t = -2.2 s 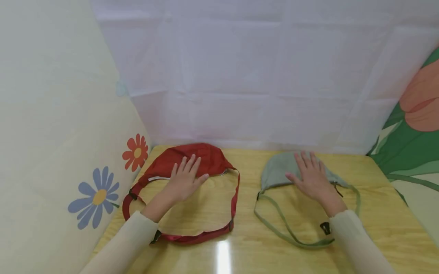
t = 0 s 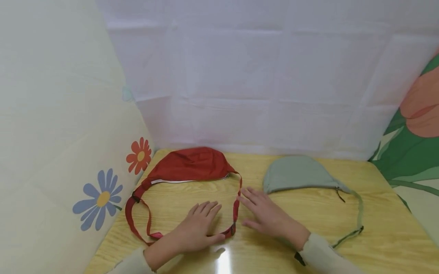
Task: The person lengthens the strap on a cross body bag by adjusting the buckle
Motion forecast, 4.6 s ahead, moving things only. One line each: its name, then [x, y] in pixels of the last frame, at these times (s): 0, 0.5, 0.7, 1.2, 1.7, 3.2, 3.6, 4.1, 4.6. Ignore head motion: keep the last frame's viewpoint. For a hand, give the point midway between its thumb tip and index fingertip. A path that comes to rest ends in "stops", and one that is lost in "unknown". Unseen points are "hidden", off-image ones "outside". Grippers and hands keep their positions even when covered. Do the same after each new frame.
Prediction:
left hand: [210, 218] [209, 225] [207, 225] [201, 225] [204, 204] [203, 191] stops
right hand: [225, 208] [218, 213] [220, 215] [223, 212] [221, 200] [216, 186] [213, 184] [213, 187] [216, 185]

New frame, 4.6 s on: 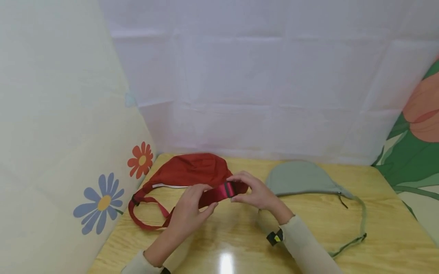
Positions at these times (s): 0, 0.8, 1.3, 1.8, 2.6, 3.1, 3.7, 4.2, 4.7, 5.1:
left hand: [201, 195] [205, 195] [205, 194] [206, 194] [208, 193] stops

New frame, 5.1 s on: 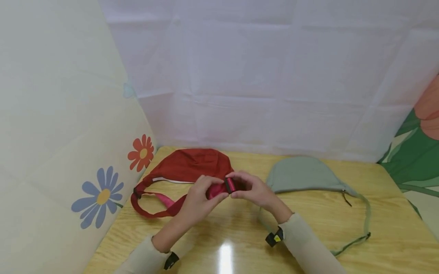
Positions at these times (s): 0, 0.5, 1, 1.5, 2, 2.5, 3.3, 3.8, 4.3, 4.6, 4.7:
left hand: [211, 188] [208, 188] [208, 189] [205, 189] [203, 189] [202, 191] [201, 189] [203, 190] [201, 190] [198, 189] [197, 189]
right hand: [214, 185] [213, 183] [212, 186] [211, 186] [212, 185] [209, 186] [208, 185] [206, 188] [206, 188] [210, 189] [212, 189]

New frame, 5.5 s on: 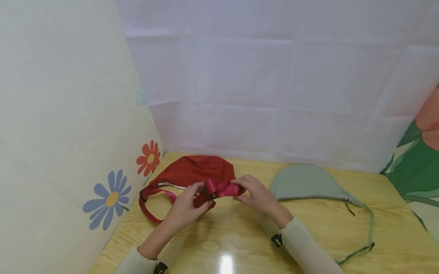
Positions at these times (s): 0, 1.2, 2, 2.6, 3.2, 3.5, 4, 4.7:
left hand: [196, 193] [199, 196] [203, 190] [210, 184] [209, 186] [209, 191] stops

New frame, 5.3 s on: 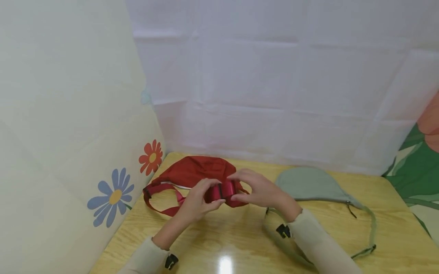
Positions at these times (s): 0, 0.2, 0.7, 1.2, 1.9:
left hand: [209, 191] [209, 192] [204, 192] [204, 192] [199, 190]

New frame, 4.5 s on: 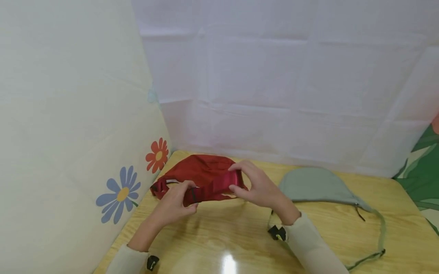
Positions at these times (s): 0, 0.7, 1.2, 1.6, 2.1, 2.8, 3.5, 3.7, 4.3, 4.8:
left hand: [183, 196] [188, 195] [187, 193] [188, 192] [186, 190] stops
right hand: [215, 179] [217, 176] [221, 175] [214, 188] [214, 207] [227, 185] [223, 192] [222, 192] [224, 183] [216, 187]

